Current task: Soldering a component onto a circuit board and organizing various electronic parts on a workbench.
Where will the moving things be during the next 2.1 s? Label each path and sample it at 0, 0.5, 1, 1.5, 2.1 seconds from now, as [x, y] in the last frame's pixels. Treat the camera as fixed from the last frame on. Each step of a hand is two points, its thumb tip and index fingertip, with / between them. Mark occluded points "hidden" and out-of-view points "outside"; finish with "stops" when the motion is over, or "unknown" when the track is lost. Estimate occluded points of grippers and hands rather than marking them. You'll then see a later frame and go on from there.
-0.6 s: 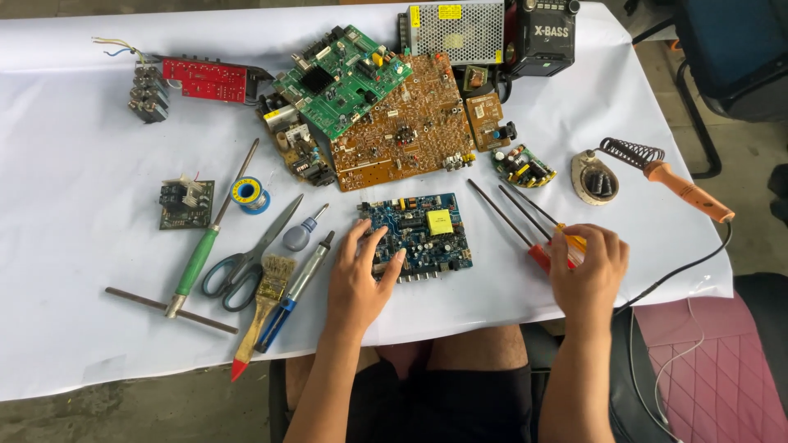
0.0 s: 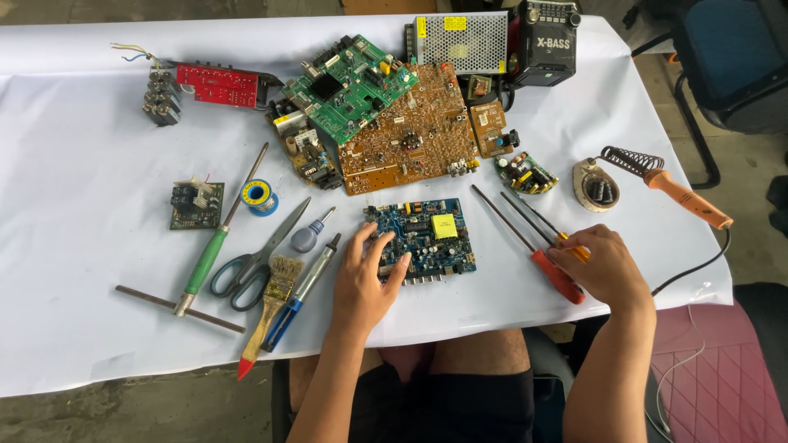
pair of thin screwdrivers with yellow and red handles: [550, 230] [547, 230] [549, 230] [557, 227] [495, 240]
left hand: [405, 258]/[393, 235] [405, 258]/[393, 233] [405, 258]/[393, 234] [403, 258]/[393, 235] [502, 300]/[528, 294]
right hand: [552, 253]/[560, 251] [554, 256]/[561, 251] [556, 258]/[564, 254] [560, 254]/[573, 250] [490, 265]/[505, 269]

